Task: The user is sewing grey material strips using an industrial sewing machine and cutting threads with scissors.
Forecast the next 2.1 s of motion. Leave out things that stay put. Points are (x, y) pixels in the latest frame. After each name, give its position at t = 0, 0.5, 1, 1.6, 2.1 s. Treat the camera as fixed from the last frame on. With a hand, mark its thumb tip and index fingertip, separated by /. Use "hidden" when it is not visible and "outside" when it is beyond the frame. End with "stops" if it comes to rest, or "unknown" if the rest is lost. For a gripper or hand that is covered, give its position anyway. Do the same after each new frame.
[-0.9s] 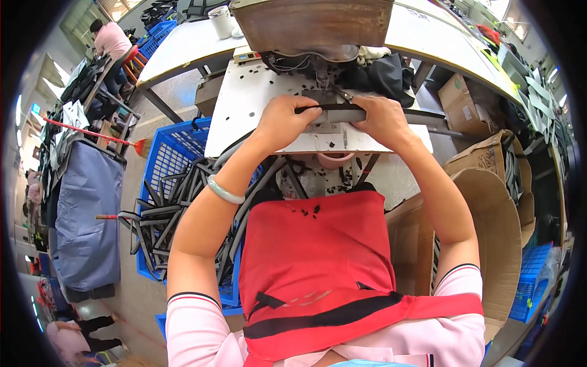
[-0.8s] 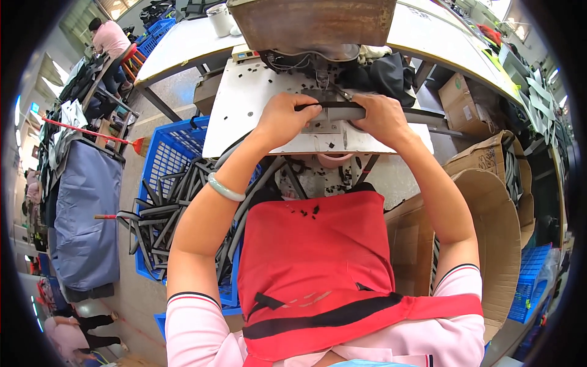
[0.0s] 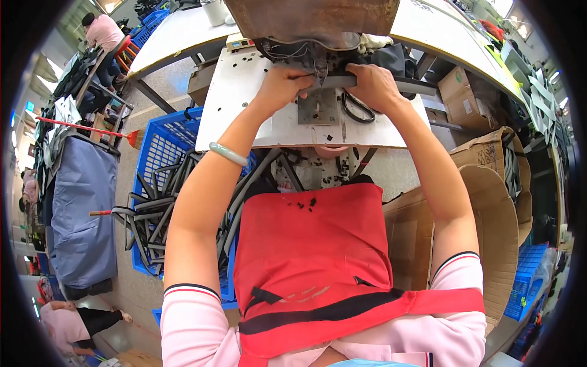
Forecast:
black-handled scissors: (354, 104) (351, 98) (333, 180) (333, 180) (378, 103)
grey strip with black edging: (307, 82) (266, 165) (284, 149) (298, 157) (228, 130)
grey strip with black edging: (411, 86) (434, 148) (372, 246) (378, 240) (437, 165)
left hand: (312, 80)/(312, 82) (296, 124)/(298, 125) (285, 140)/(289, 136) (300, 148)/(303, 144) (308, 82)/(306, 79)
right hand: (352, 87)/(351, 70) (366, 111)/(370, 102) (326, 206)/(333, 183) (326, 198)/(335, 188) (382, 109)/(394, 100)

